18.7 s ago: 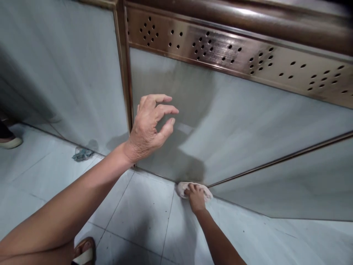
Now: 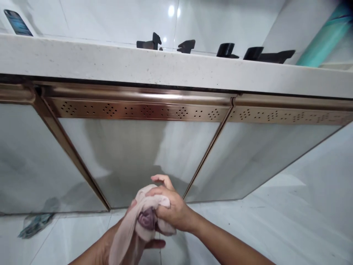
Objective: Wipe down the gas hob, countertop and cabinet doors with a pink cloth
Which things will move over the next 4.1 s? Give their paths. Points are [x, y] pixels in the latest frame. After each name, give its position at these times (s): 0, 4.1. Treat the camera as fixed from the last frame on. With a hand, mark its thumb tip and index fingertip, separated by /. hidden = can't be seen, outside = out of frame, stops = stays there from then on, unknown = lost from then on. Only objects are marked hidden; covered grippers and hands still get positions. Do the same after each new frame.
pink cloth: [141, 221] [165, 220]
left hand: [149, 203]/[156, 205] [125, 224]/[126, 223]
right hand: [156, 212]/[148, 199] [160, 208]/[162, 200]

